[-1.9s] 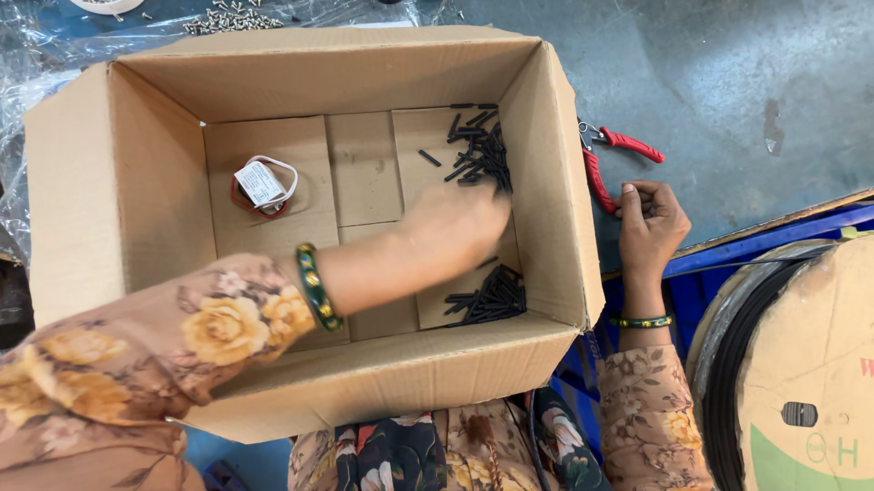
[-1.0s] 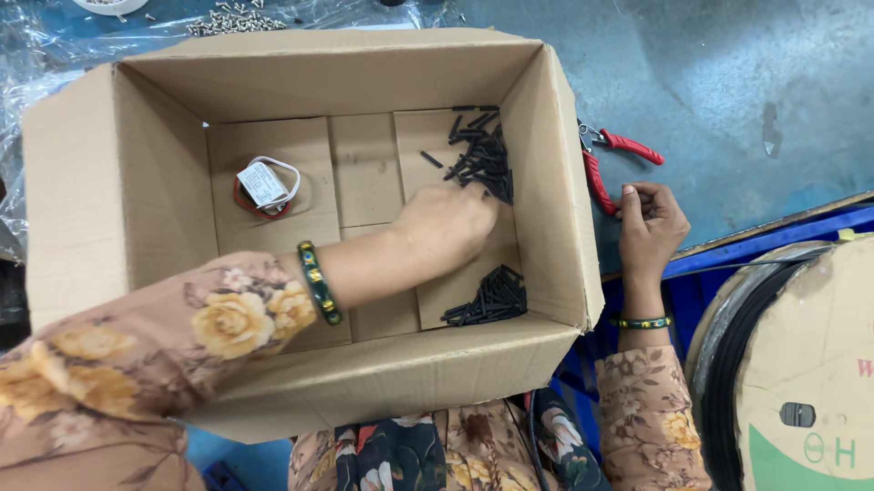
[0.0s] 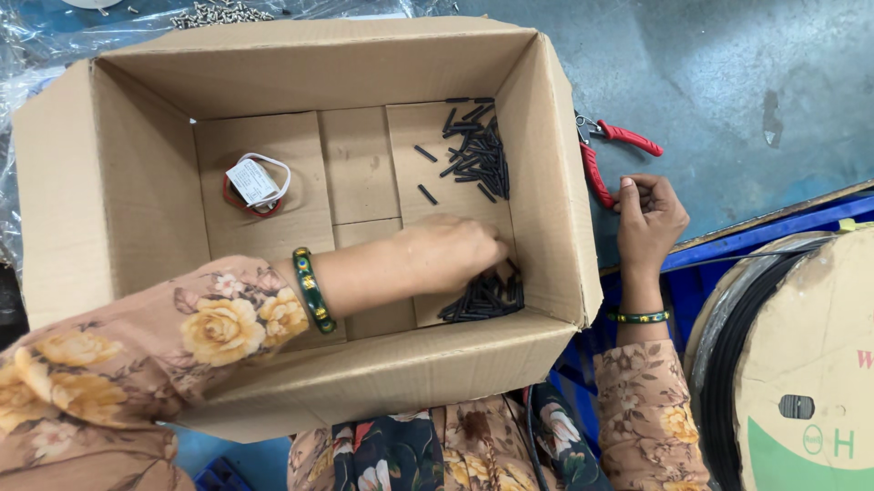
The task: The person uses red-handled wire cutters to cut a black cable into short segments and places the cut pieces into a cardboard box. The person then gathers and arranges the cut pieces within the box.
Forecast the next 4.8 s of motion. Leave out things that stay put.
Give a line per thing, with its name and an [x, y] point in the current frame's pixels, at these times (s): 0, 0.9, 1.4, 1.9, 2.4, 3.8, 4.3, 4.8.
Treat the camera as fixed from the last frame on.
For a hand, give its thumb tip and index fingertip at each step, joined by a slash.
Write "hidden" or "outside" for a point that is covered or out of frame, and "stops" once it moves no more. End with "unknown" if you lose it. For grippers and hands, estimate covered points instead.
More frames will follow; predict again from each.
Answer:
left hand: [471, 264]/[486, 258] [492, 222]/[492, 204] [480, 234]/[486, 226] [485, 262]/[481, 261] [504, 248]/[505, 241] [498, 245]/[502, 237] [473, 258]/[477, 254] [475, 272]/[480, 273]

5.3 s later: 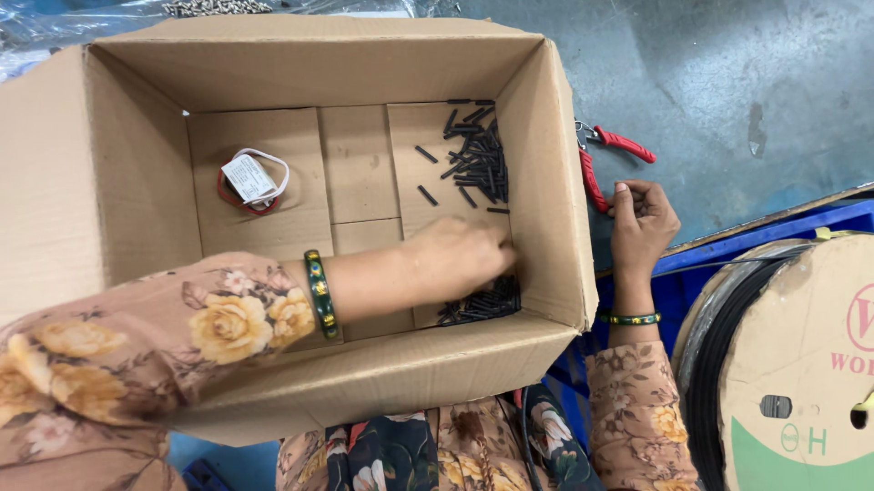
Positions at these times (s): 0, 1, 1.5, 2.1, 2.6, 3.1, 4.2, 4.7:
left hand: [486, 271]/[491, 256] [480, 220]/[484, 210] [482, 261]/[499, 241] [485, 247]/[495, 242] [495, 272]/[502, 268] [502, 262]/[496, 252] [476, 226]/[483, 210] [474, 284]/[469, 283]

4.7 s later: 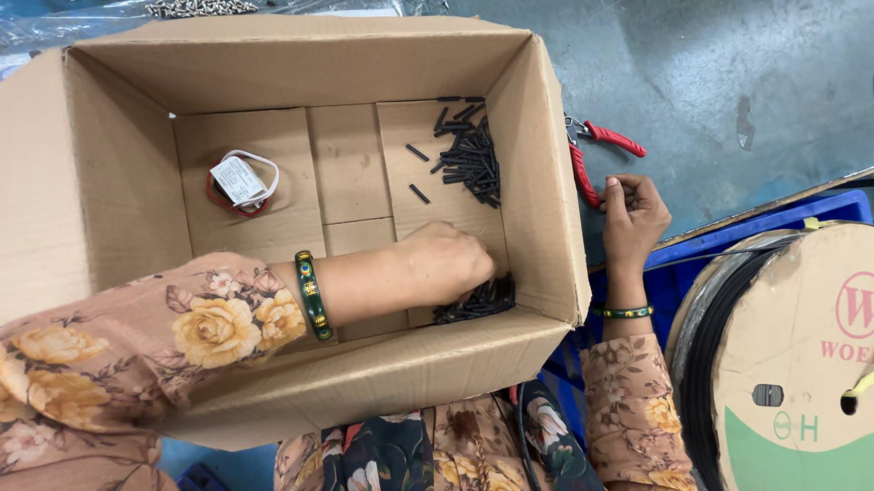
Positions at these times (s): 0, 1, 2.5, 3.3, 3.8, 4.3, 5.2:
bunch of short black cable pieces: [479, 299] [479, 300] [479, 300] [479, 300] [486, 296] [485, 296] [490, 269]
left hand: [466, 280]/[461, 280] [462, 271]/[458, 273] [474, 213]/[480, 204] [470, 219]/[473, 214] [445, 298]/[450, 292] [466, 269]/[463, 269] [458, 307]/[481, 297]

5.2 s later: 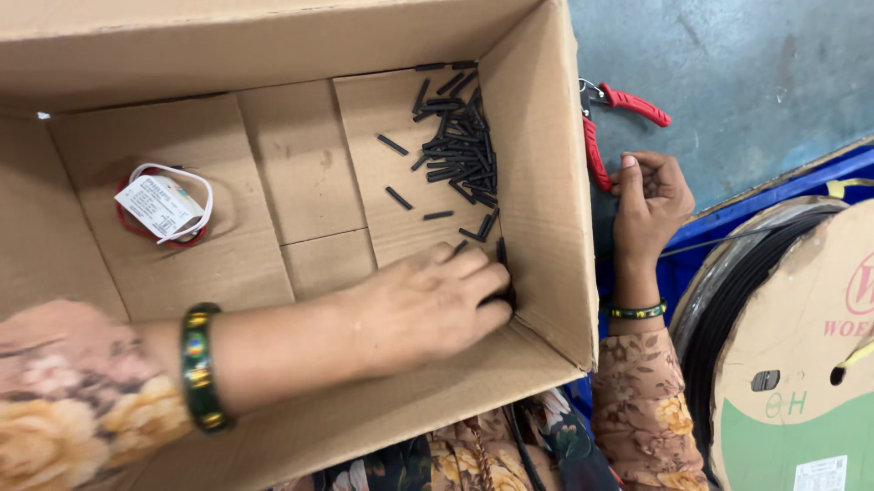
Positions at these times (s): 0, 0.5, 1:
left hand: [454, 325]/[481, 311] [472, 225]/[504, 195] [302, 428]/[296, 362]

